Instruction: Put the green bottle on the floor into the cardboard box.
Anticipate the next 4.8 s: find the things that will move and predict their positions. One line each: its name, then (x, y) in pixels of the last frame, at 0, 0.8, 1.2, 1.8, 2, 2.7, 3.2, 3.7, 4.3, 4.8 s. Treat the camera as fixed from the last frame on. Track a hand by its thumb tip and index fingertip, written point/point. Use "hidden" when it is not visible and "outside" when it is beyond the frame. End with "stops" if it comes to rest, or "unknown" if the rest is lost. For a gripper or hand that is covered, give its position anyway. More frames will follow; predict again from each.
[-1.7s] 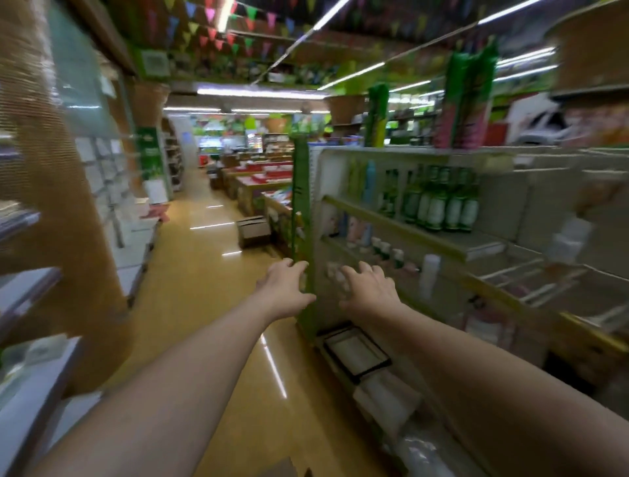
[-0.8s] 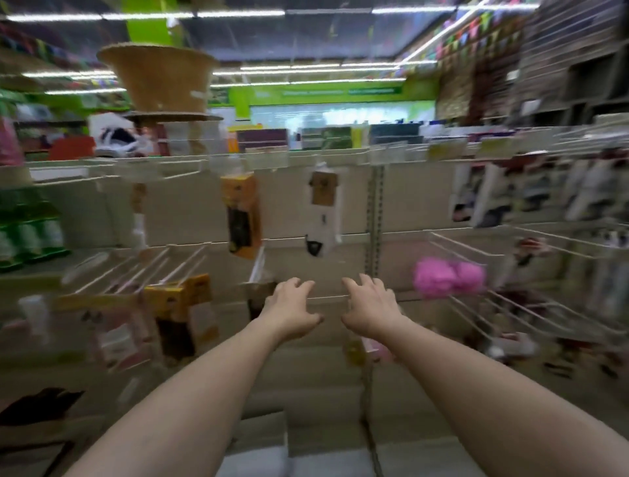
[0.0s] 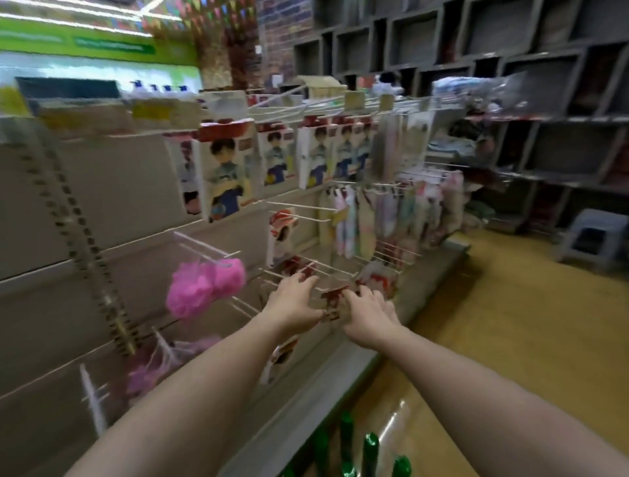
green spray can: (348, 471) (348, 471) (348, 471) (348, 471) (357, 476) (365, 443) (370, 388) (370, 313) (285, 324) (56, 470)
green spray can: hidden outside outside outside outside (387, 463) (402, 408) (414, 334) (343, 324) (118, 451)
left hand: (327, 312)/(317, 276) (387, 375)/(385, 350) (380, 422)/(375, 407) outside/(364, 455) outside/(361, 468) (365, 443)/(371, 434) (383, 376)/(390, 366) (383, 282)/(387, 272) (288, 273)/(281, 264) (26, 389)/(29, 378)
right hand: (343, 323)/(344, 291) (396, 403)/(407, 385) (392, 456)/(400, 448) outside outside (387, 470)/(388, 458) (404, 395)/(407, 386) (406, 303)/(408, 290) (321, 287)/(320, 269) (70, 407)/(75, 373)

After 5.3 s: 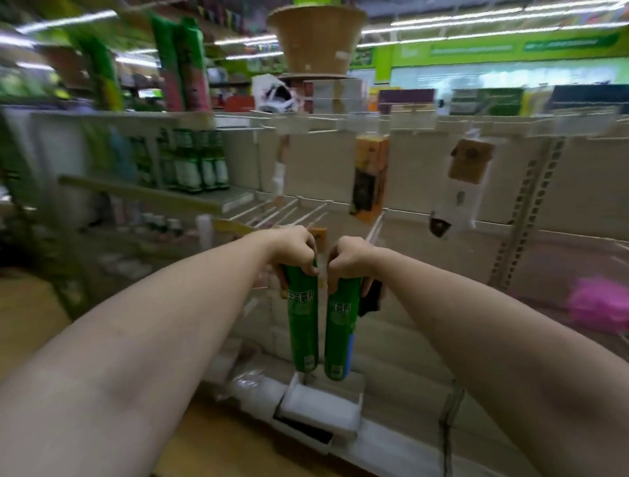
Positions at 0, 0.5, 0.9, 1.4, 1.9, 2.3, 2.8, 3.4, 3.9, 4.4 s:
green spray can: (303, 317) (157, 331) (39, 411) outside outside outside outside outside outside outside
green spray can: (341, 325) (199, 326) (113, 381) outside outside outside outside outside outside outside
left hand: (314, 270)/(314, 263) (157, 289)/(152, 280) (27, 368)/(12, 364) outside outside outside outside outside outside outside
right hand: (329, 290)/(331, 276) (179, 303)/(180, 290) (84, 371)/(77, 356) outside outside outside outside outside outside outside

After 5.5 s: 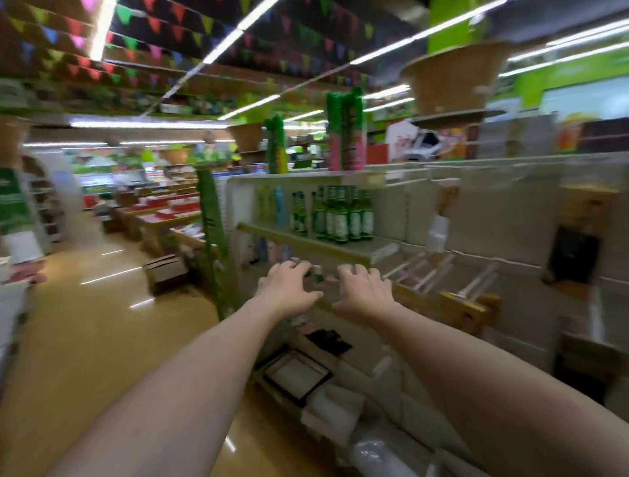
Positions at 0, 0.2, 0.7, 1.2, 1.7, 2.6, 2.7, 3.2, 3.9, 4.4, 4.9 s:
left hand: (324, 289)/(309, 263) (397, 299)/(383, 267) outside unknown
right hand: (330, 300)/(339, 272) (408, 316)/(417, 289) outside unknown

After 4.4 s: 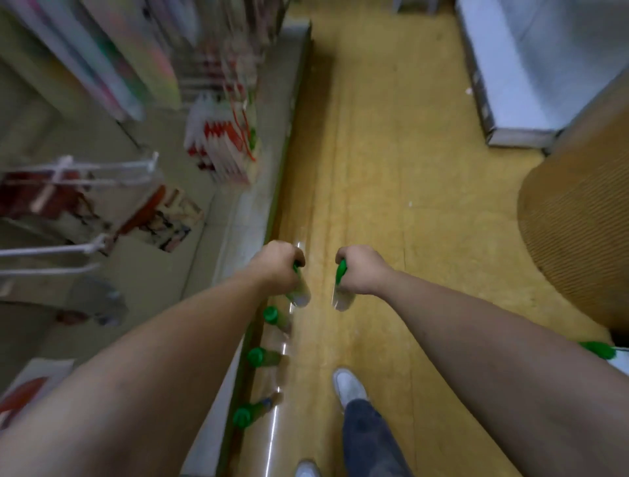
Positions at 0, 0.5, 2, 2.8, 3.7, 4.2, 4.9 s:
green spray can: (298, 286) (303, 221) hidden hidden hidden hidden outside
green spray can: (342, 285) (416, 243) hidden hidden hidden hidden hidden
left hand: (296, 277)/(305, 259) (352, 143)/(355, 110) unknown
right hand: (340, 284)/(336, 261) (422, 184)/(422, 138) unknown

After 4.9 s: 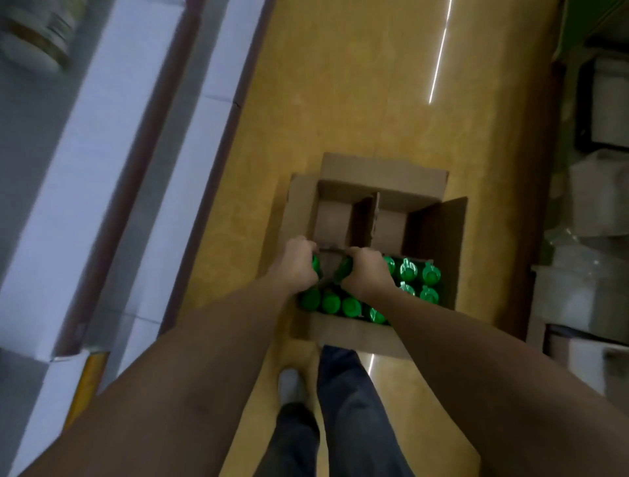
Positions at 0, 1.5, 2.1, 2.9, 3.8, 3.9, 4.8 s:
green spray can: (316, 265) (315, 277) (301, 306) hidden hidden hidden hidden
green spray can: (344, 268) (328, 283) (322, 308) hidden hidden hidden hidden
left hand: (316, 276)/(314, 252) (320, 293)/(309, 255) (303, 240)/(280, 179) unknown
right hand: (340, 281)/(342, 263) (326, 293)/(329, 270) (305, 242)/(320, 201) unknown

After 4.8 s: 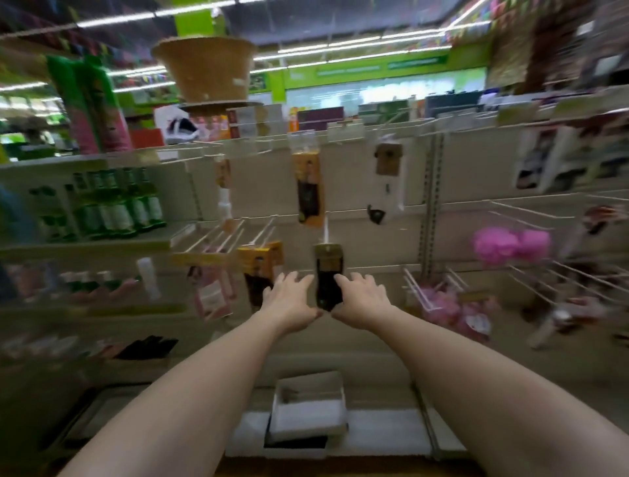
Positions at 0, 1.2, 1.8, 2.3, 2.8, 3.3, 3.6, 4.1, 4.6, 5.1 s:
green spray can: hidden outside outside outside outside outside outside (604, 466) outside outside
left hand: (324, 308)/(310, 272) outside outside outside (622, 443)/(606, 434) outside/(573, 461) (569, 470)/(576, 471) (606, 447)/(619, 451) outside outside
right hand: (327, 309)/(336, 281) outside outside outside outside (598, 469)/(603, 456) outside/(604, 470) outside outside outside

